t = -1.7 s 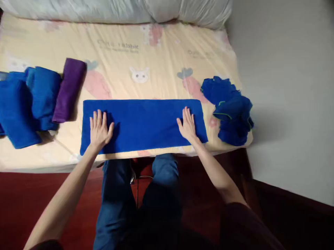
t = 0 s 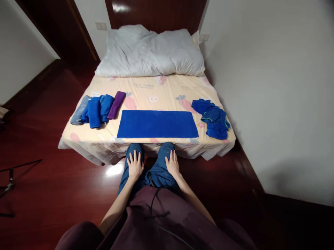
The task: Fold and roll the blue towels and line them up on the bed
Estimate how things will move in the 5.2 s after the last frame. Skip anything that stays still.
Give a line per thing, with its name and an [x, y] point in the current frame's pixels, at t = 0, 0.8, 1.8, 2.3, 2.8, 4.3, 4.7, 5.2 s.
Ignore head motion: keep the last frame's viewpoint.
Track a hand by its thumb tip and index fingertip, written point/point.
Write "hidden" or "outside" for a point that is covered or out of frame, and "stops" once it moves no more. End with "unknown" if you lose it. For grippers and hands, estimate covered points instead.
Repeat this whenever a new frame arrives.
blue towel: [158, 124] [158, 124] [158, 124] [160, 124] [160, 122] [162, 102] [160, 108] [156, 130]
left hand: [141, 162]/[140, 153] [141, 162]/[139, 153] [156, 115]/[157, 115] [162, 113]/[161, 110] [162, 108]/[162, 107] [139, 83]/[136, 80] [129, 82]/[126, 82] [127, 108]/[123, 107]
right hand: [166, 157]/[171, 151] [159, 143]/[158, 140] [157, 140]/[160, 138] [157, 141]/[161, 138] [157, 141]/[160, 138] [198, 90]/[200, 91] [193, 94]/[200, 93] [200, 120]/[205, 116]

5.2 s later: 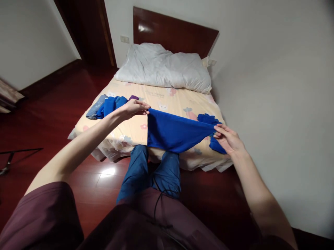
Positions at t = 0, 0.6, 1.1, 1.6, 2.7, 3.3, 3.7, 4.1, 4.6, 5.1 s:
blue towel: [174, 131] [169, 102] [163, 123] [162, 127] [162, 132] [162, 132] [162, 128] stops
left hand: [153, 108]/[149, 107] [154, 84]/[151, 84] [146, 130]/[145, 128] [145, 136]/[143, 135] [151, 115]/[150, 115] [152, 115]/[152, 115] [152, 111]/[151, 109] [158, 117]/[156, 112] [157, 128]/[157, 122] [151, 138]/[150, 132]
right hand: [214, 128]/[217, 126] [195, 98]/[199, 99] [175, 135]/[176, 137] [174, 140]/[179, 143] [173, 120]/[174, 120] [175, 119]/[175, 118] unknown

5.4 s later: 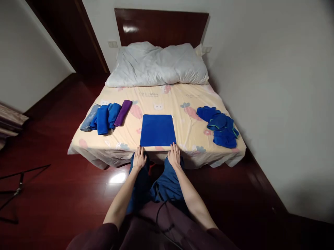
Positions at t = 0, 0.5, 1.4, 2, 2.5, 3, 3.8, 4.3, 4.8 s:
left hand: [145, 155]/[143, 147] [142, 155]/[143, 150] [142, 146]/[146, 142] [141, 147]/[144, 144] [141, 147]/[145, 144] [143, 142]/[144, 142] [142, 141]/[143, 142] stops
right hand: [171, 152]/[170, 145] [184, 154]/[181, 154] [175, 147]/[172, 140] [176, 147]/[173, 145] [175, 148]/[170, 145] [175, 142]/[175, 143] [176, 142]/[176, 145] [176, 142]/[176, 144] [178, 142]/[178, 141]

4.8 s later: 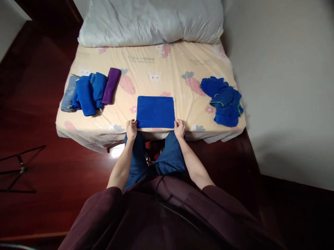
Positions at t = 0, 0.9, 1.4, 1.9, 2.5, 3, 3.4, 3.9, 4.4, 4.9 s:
left hand: [136, 122]/[136, 121] [141, 128]/[144, 120] [136, 128]/[141, 120] [135, 125]/[139, 120] [133, 121]/[135, 120] [134, 122]/[134, 120] [140, 124]/[141, 120] [141, 128]/[140, 119] [137, 127]/[140, 119] [136, 124]/[137, 119]
right hand: [176, 121]/[176, 120] [170, 128]/[168, 121] [175, 127]/[171, 120] [175, 124]/[174, 119] [175, 121]/[175, 118] [179, 121]/[178, 118] [172, 125]/[170, 120] [170, 128]/[169, 120] [173, 126]/[169, 120] [174, 123]/[172, 119]

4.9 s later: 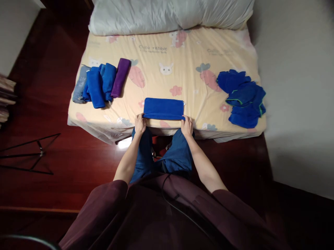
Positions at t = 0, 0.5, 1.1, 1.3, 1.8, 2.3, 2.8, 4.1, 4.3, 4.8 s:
blue towel: [163, 109] [163, 115] [163, 115] [163, 114] [163, 114] [163, 114] [163, 114] [163, 118] stops
left hand: [144, 119]/[145, 113] [141, 115]/[142, 113] [143, 116]/[142, 111] [147, 118]/[148, 113] [151, 122]/[149, 113] [144, 122]/[148, 113] [143, 117]/[143, 112] [141, 114]/[143, 114] [147, 117]/[146, 110] [152, 121]/[150, 112]
right hand: [183, 120]/[182, 115] [184, 117]/[185, 114] [185, 118]/[186, 114] [182, 120]/[181, 116] [179, 122]/[179, 115] [183, 122]/[180, 116] [182, 119]/[182, 114] [183, 116]/[183, 115] [182, 118]/[182, 113] [177, 124]/[177, 117]

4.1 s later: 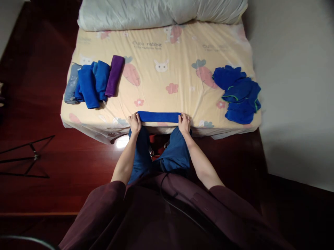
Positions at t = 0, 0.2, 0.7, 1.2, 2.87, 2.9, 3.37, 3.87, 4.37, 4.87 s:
blue towel: [159, 117] [160, 117] [159, 118] [159, 118] [157, 118] [158, 118] [156, 112] [120, 91] [110, 83] [114, 85]
left hand: [137, 113]/[139, 113] [143, 116]/[142, 109] [149, 121]/[147, 111] [160, 142]/[162, 131] [149, 111]/[148, 114] [149, 111]/[148, 114] [150, 100]/[149, 100] [123, 80]/[121, 78] [114, 78]/[111, 75] [118, 81]/[114, 79]
right hand: [180, 115]/[180, 113] [179, 116]/[179, 111] [174, 123]/[174, 116] [173, 127]/[169, 120] [171, 121]/[167, 113] [171, 121]/[167, 114] [165, 122]/[165, 117] [125, 106]/[130, 100] [112, 95]/[118, 92] [116, 98]/[122, 95]

